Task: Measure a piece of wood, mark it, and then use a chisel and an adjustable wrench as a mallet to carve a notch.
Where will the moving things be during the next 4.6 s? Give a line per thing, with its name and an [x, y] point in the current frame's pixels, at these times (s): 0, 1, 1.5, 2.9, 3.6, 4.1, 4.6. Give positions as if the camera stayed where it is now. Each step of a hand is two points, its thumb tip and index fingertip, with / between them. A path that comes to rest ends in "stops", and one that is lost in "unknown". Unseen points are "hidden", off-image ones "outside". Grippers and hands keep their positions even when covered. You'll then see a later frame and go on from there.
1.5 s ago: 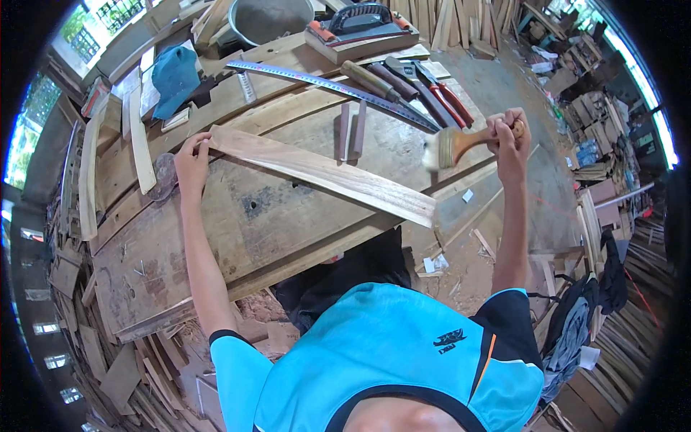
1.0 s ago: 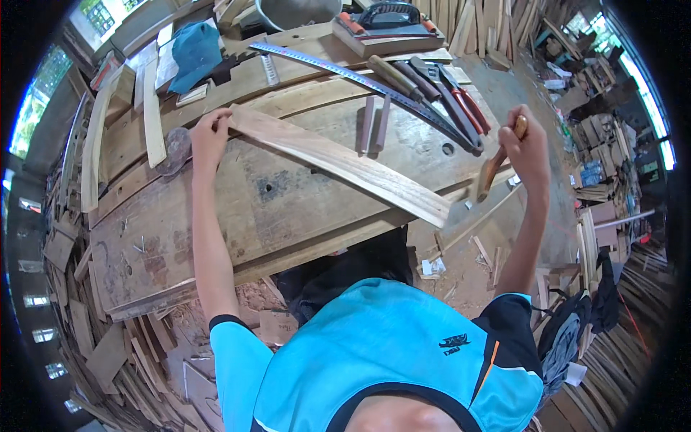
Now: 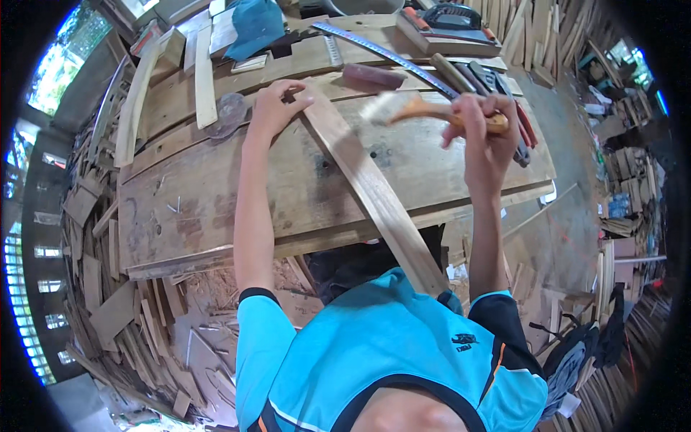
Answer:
tapered wooden plank: [373, 189] [373, 178] [372, 178] [360, 175] [372, 167] [370, 169] [361, 176]
wooden-handled paintbrush: [426, 109] [394, 175] [385, 109] [388, 167] [319, 102] [406, 136] [386, 94]
left hand: [308, 99]/[303, 88] [278, 99]/[294, 91] [296, 99]/[295, 93] [281, 87]/[284, 81] [276, 88]/[281, 74] [296, 88]/[294, 82] [295, 95]/[290, 84]
right hand: [463, 96]/[476, 105] [351, 130]/[383, 125] [415, 116]/[429, 126] [369, 129]/[368, 134] [328, 113]/[314, 99] [420, 62]/[413, 62] [442, 97]/[442, 89]

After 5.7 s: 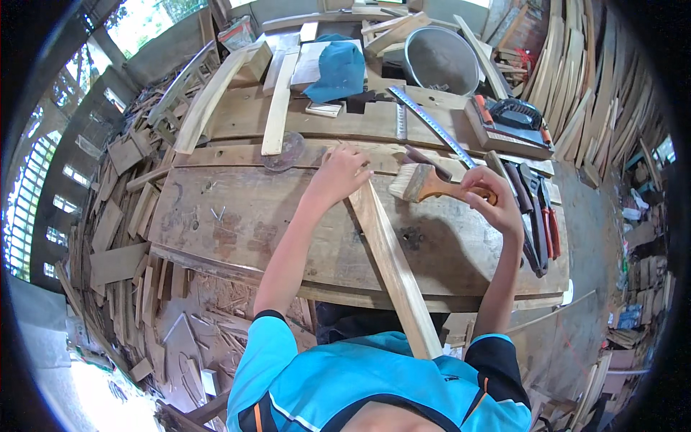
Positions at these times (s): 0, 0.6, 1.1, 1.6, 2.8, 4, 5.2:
tapered wooden plank: [389, 251] [388, 255] [383, 236] [380, 235] [372, 238] [416, 200] [417, 181]
wooden-handled paintbrush: [438, 186] [431, 183] [424, 198] [422, 201] [425, 205] [458, 192] [458, 192]
left hand: [369, 173]/[365, 161] [374, 182]/[366, 167] [358, 155]/[348, 140] [348, 147]/[339, 139] [340, 147]/[335, 141] [356, 131]/[359, 122] [382, 101]/[379, 97]
right hand: [468, 196]/[469, 189] [470, 190]/[470, 186] [453, 224]/[449, 204] [448, 222]/[444, 203] [430, 212]/[435, 196] [408, 203]/[421, 183] [406, 188]/[415, 166]

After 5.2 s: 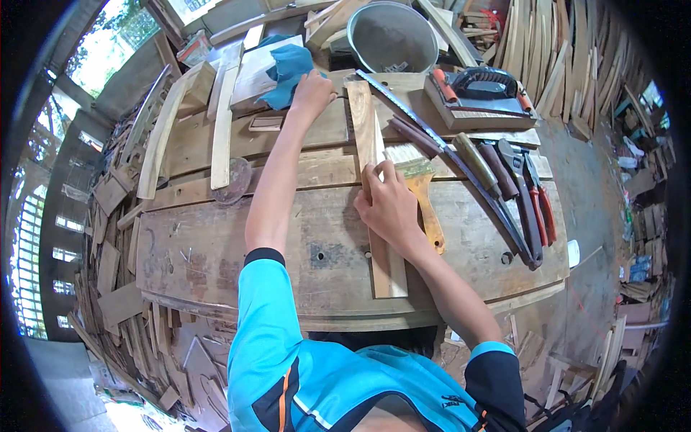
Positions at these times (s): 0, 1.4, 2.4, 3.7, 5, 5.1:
tapered wooden plank: [377, 184] [332, 248] [323, 228] [353, 218] [389, 219] [391, 221]
long flexible metal ruler: [451, 154] [451, 154] [451, 154] [658, 197] [386, 231] [385, 233]
left hand: [332, 97]/[329, 94] [329, 194]/[305, 186] [340, 181]/[324, 159] [336, 165]/[313, 138] [287, 146]/[280, 144] [280, 146]/[273, 145]
right hand: [366, 193]/[372, 168] [350, 211]/[357, 211] [393, 182]/[392, 173] [546, 320]/[553, 310] [464, 317]/[474, 296] [463, 318]/[474, 299]

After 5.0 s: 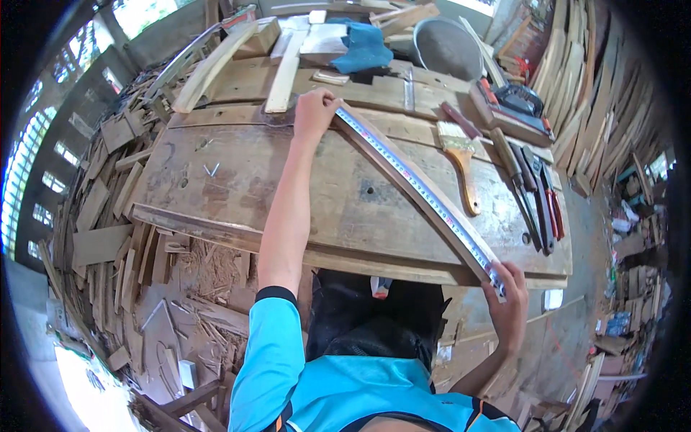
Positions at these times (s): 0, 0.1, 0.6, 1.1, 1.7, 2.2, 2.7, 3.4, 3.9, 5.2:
tapered wooden plank: [416, 192] [418, 194] [406, 197] [407, 197] [401, 200] [401, 196] [405, 197] [415, 187] [410, 135] [340, 150]
long flexible metal ruler: [421, 191] [420, 192] [415, 200] [416, 200] [418, 195] [419, 193] [418, 192] [592, 193] [548, 168] [435, 212]
left hand: [339, 102]/[331, 99] [333, 100]/[325, 98] [326, 96]/[319, 97] [322, 95]/[314, 97] [322, 95]/[317, 93] [321, 95]/[317, 93] [324, 98]/[320, 97] [389, 185]/[404, 157] [403, 164]/[379, 137] [356, 128]/[347, 127]
right hand: [486, 285]/[498, 261] [486, 284]/[498, 264] [491, 290]/[495, 281] [492, 286]/[495, 280] [497, 282]/[501, 275] [499, 279]/[501, 273] [499, 281]/[502, 275] [516, 294]/[524, 291] [508, 306]/[520, 301] [514, 325]/[508, 305]

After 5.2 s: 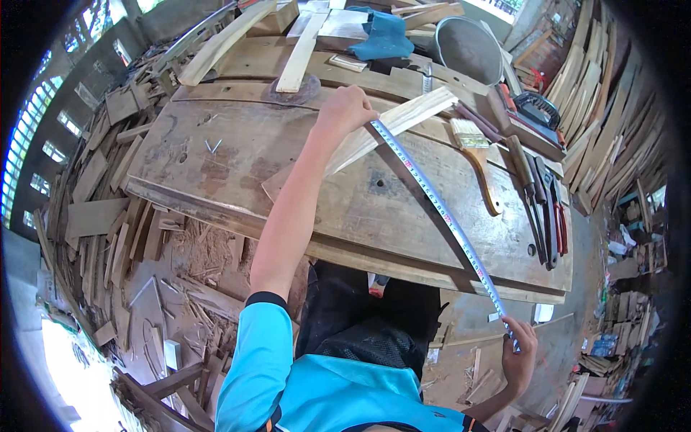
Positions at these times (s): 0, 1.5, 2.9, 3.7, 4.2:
long flexible metal ruler: [446, 216] [446, 222] [453, 228] [450, 227] [455, 226]
right hand: [510, 340]/[507, 319] outside outside outside [399, 172]/[403, 143]

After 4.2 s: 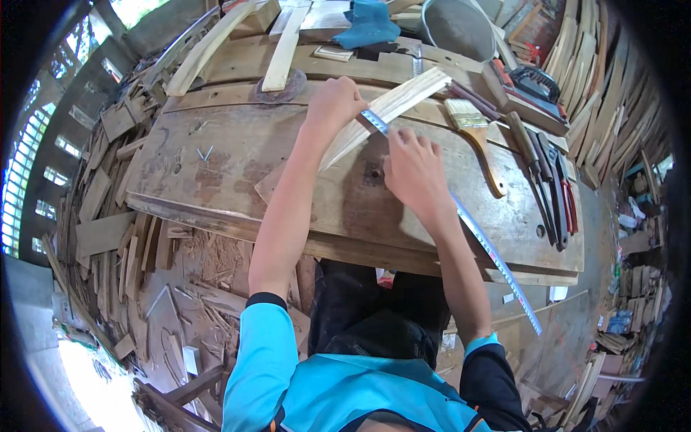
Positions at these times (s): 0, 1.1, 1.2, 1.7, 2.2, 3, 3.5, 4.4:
tapered wooden plank: [351, 132] [351, 132] [351, 132] [351, 132] [351, 132] [351, 132] [351, 132] [269, 81]
long flexible metal ruler: [460, 211] [457, 204] [457, 208] [480, 200] [499, 193] [286, 47] [245, 62] [238, 69]
left hand: [367, 107]/[354, 106] [366, 108]/[354, 109] [366, 110]/[355, 110] [376, 110]/[378, 104] [406, 115]/[388, 118] [243, 107]/[232, 110] [215, 118]/[201, 112] [244, 186]/[219, 180]
right hand: [396, 160]/[398, 130] [403, 153]/[396, 131] [402, 154]/[396, 131] [401, 155]/[390, 133] [411, 152]/[402, 124] [401, 143]/[399, 121] [380, 152]/[379, 133] [376, 158]/[374, 133]

